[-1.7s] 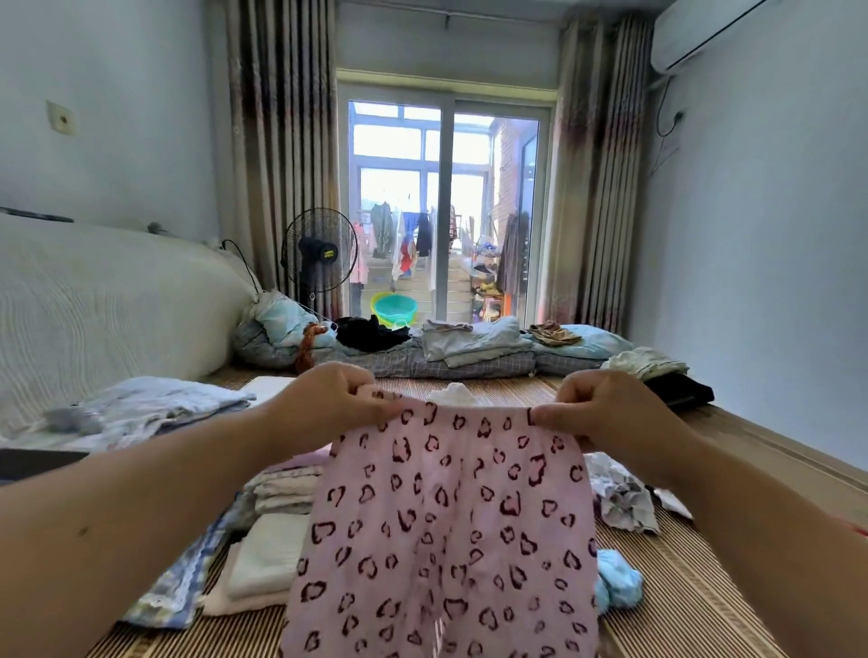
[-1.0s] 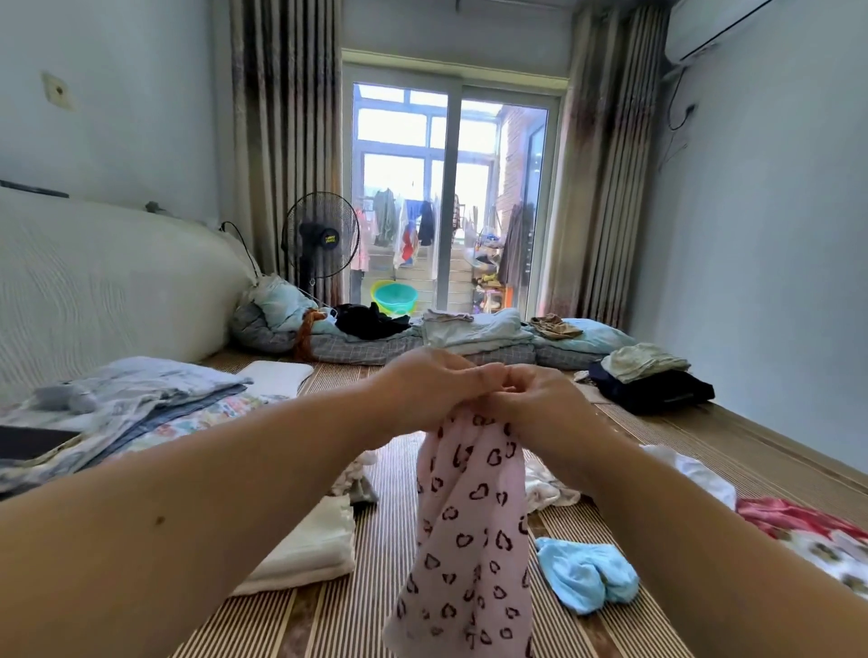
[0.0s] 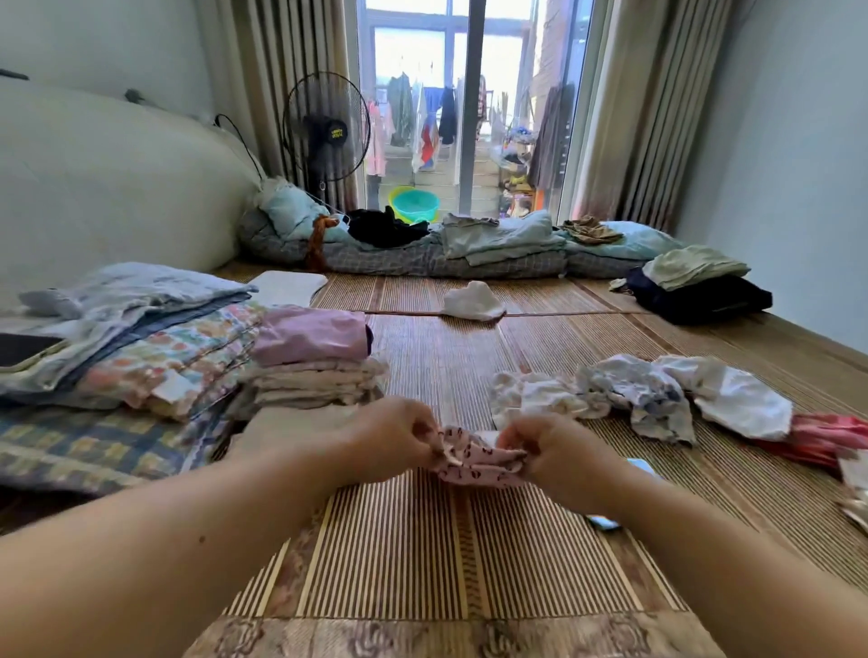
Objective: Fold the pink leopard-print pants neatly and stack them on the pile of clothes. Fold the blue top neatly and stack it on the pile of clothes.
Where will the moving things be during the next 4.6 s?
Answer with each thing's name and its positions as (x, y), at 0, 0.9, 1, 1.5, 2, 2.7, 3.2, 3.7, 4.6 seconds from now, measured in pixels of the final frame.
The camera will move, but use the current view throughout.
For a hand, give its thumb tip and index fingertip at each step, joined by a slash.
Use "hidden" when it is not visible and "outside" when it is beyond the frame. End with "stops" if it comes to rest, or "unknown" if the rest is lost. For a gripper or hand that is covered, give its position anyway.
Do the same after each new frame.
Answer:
pink leopard-print pants: (477, 464) (462, 524) (464, 528) (434, 566) (456, 491) (301, 407) (296, 434) stops
light blue top: (635, 475) (635, 475) (635, 475) (635, 475) (635, 475) (635, 475) (635, 475) (604, 492) (537, 431)
left hand: (445, 456)/(438, 451) (445, 505)/(400, 482) (445, 524)/(423, 480) (394, 538)/(365, 478) (430, 506)/(412, 461) (260, 420)/(277, 373) (355, 418)/(364, 378) (608, 516)/(599, 465) (526, 363)/(515, 357)
right hand: (513, 468)/(500, 467) (473, 497)/(498, 485) (463, 497)/(502, 459) (436, 528)/(458, 525) (445, 443)/(463, 410) (324, 399)/(322, 368) (392, 417)/(409, 373) (613, 511)/(618, 474) (585, 379)/(607, 384)

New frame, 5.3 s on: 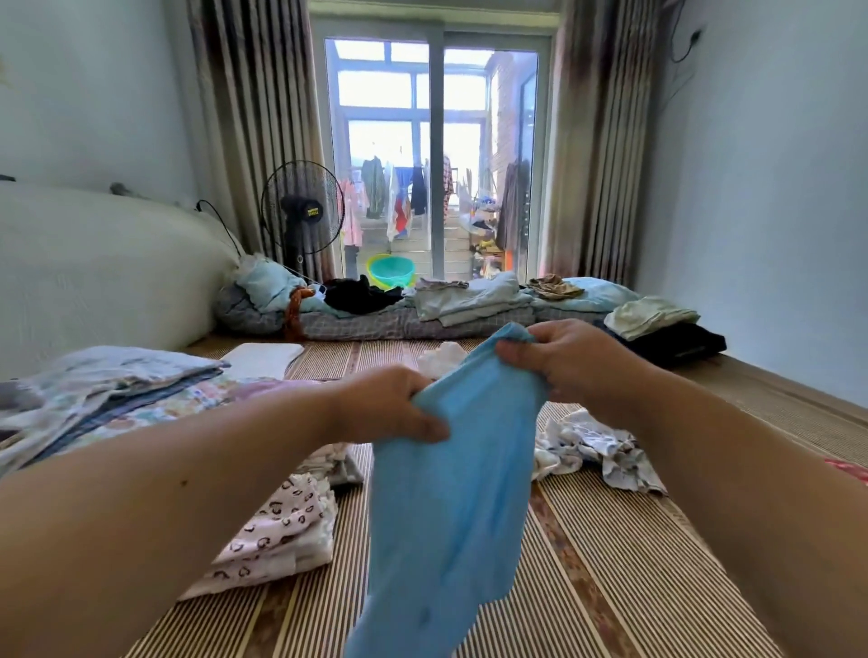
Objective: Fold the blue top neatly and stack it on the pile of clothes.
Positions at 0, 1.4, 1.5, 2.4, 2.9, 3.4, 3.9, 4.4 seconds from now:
light blue top: (448, 495) (501, 634) (496, 589) (494, 554) (459, 564) (352, 572) (369, 507) (305, 530)
left hand: (451, 438)/(435, 428) (413, 587)/(405, 590) (420, 522)/(416, 526) (431, 495)/(419, 531) (459, 418)/(474, 463) (370, 494)/(372, 443) (276, 529)/(303, 526) (250, 563)/(259, 500)
right hand: (488, 349)/(491, 362) (606, 582)/(592, 603) (582, 523)/(570, 533) (560, 505)/(548, 516) (428, 501)/(437, 481) (345, 511)/(355, 482) (390, 419)/(387, 429) (348, 456)/(326, 447)

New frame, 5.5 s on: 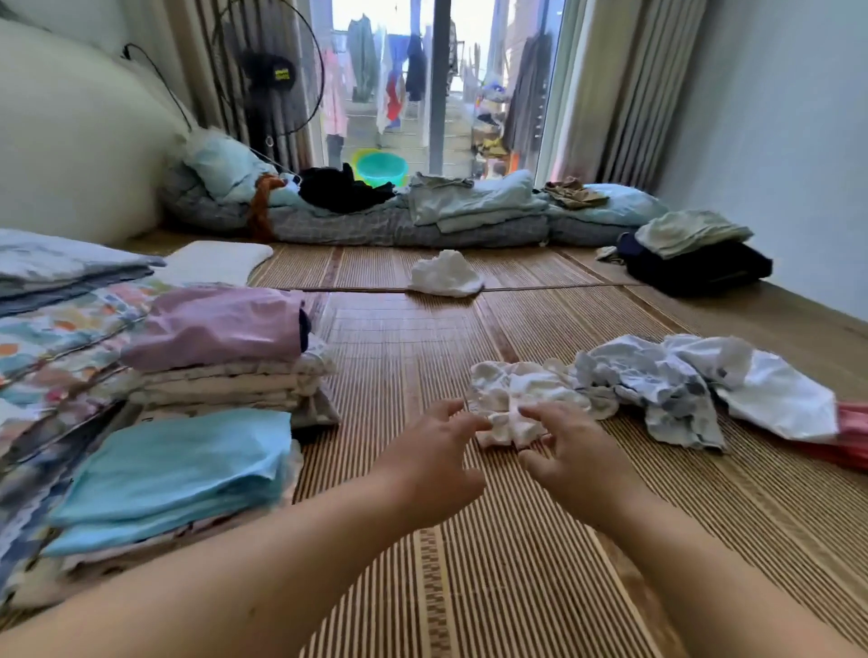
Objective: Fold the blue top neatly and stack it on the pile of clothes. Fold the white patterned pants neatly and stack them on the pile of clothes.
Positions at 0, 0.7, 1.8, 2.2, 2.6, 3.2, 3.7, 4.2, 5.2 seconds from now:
white patterned pants: (526, 396) (560, 417) (545, 378) (296, 424) (355, 446) (342, 469) (551, 419) (480, 487) (520, 415)
left hand: (484, 465)/(493, 405) (554, 410)/(570, 389) unknown
right hand: (514, 451)/(512, 398) (548, 448)/(561, 386) unknown

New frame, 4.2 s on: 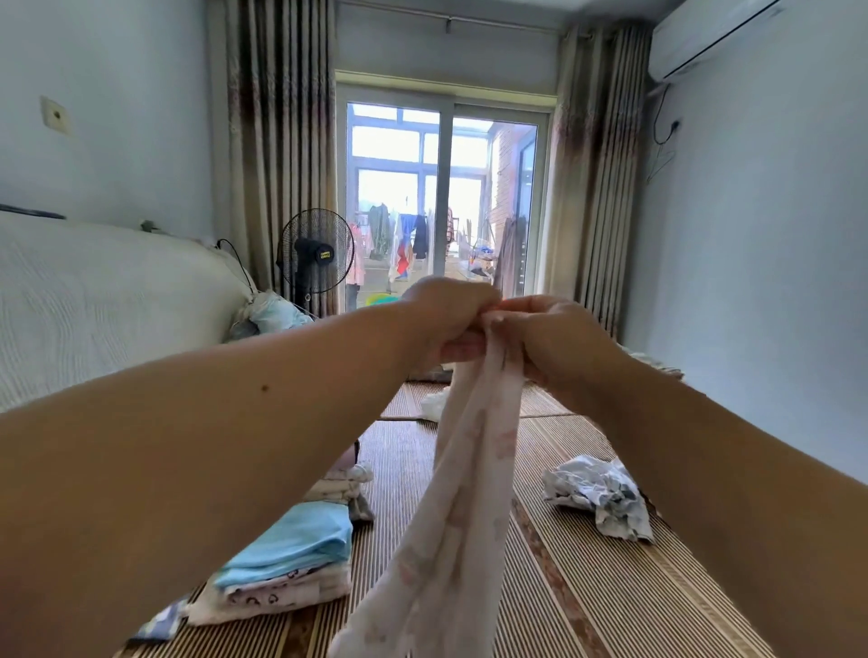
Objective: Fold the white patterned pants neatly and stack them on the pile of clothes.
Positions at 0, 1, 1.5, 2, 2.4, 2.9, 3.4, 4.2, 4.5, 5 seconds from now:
white patterned pants: (461, 502) (488, 495) (494, 402) (487, 606) (485, 637) (477, 626) (472, 642) outside (426, 564) (296, 551)
left hand: (505, 302)/(501, 310) (495, 355)/(486, 363) (492, 354)/(485, 365) outside (468, 602)/(458, 596) outside (449, 575)/(448, 567) (444, 632)/(450, 585) (386, 559)/(398, 515) (262, 532)/(262, 493)
right hand: (475, 324)/(479, 320) (531, 341)/(521, 341) (533, 358)/(521, 345) outside (528, 613)/(523, 576) outside (514, 552)/(511, 580) (490, 623)/(485, 583) (439, 558)/(442, 504) (338, 507)/(325, 487)

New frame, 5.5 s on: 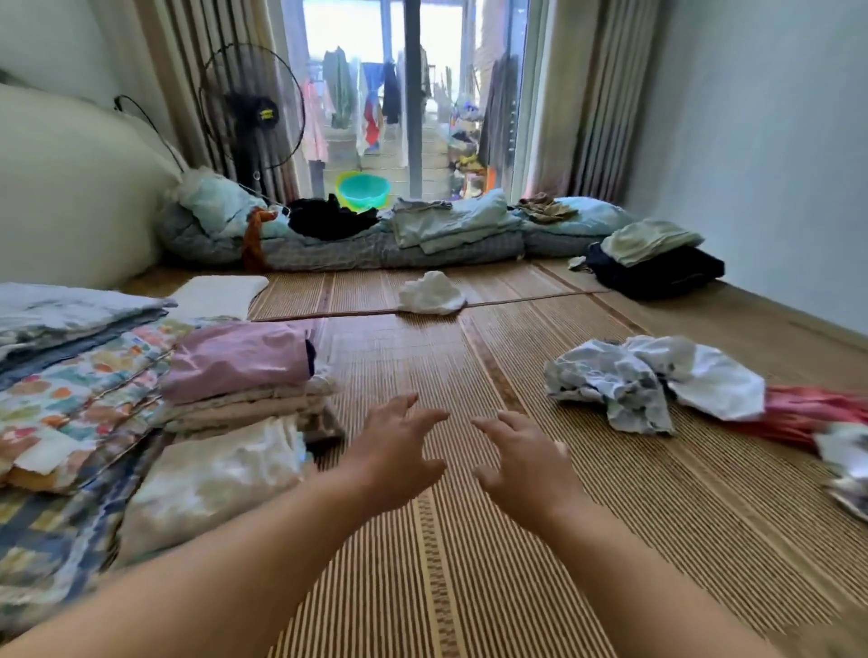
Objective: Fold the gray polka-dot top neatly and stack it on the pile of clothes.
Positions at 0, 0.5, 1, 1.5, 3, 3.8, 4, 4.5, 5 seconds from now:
gray polka-dot top: (610, 385) (610, 385) (614, 403) (563, 460) (560, 470) (569, 557) (570, 599) (636, 533) (770, 482)
left hand: (449, 457)/(450, 400) (636, 445)/(644, 399) (616, 433)/(596, 431) (558, 350)/(571, 376) (416, 376)/(388, 384) (559, 421)/(576, 387) (675, 488)/(640, 418) (420, 325)/(428, 307) (383, 251)/(370, 277)
right hand: (470, 460)/(471, 406) (648, 443)/(653, 410) (664, 442)/(665, 413) (613, 485)/(609, 479) (572, 309)/(550, 293) (630, 430)/(614, 405) (595, 366)/(580, 400) (766, 361)/(794, 370) outside

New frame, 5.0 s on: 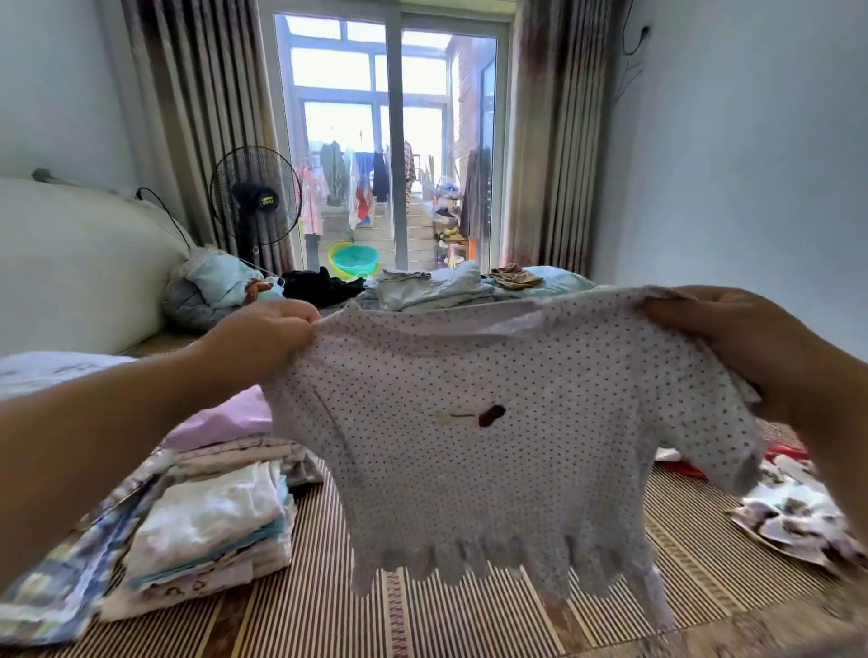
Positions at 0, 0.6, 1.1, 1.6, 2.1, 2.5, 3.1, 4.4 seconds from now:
gray polka-dot top: (495, 445) (486, 493) (488, 528) (496, 540) (485, 548) (489, 554) (463, 566) (490, 626)
left hand: (331, 331)/(323, 348) (396, 450)/(399, 442) (380, 484)/(375, 484) (456, 442)/(457, 439) (442, 453)/(435, 453) (417, 537)/(427, 526) (452, 651)/(439, 620) outside
right hand: (649, 302)/(621, 310) (558, 432)/(560, 446) (559, 490)/(569, 492) (516, 446)/(517, 451) (514, 458)/(514, 463) (545, 518)/(548, 506) (524, 553)/(525, 532) outside

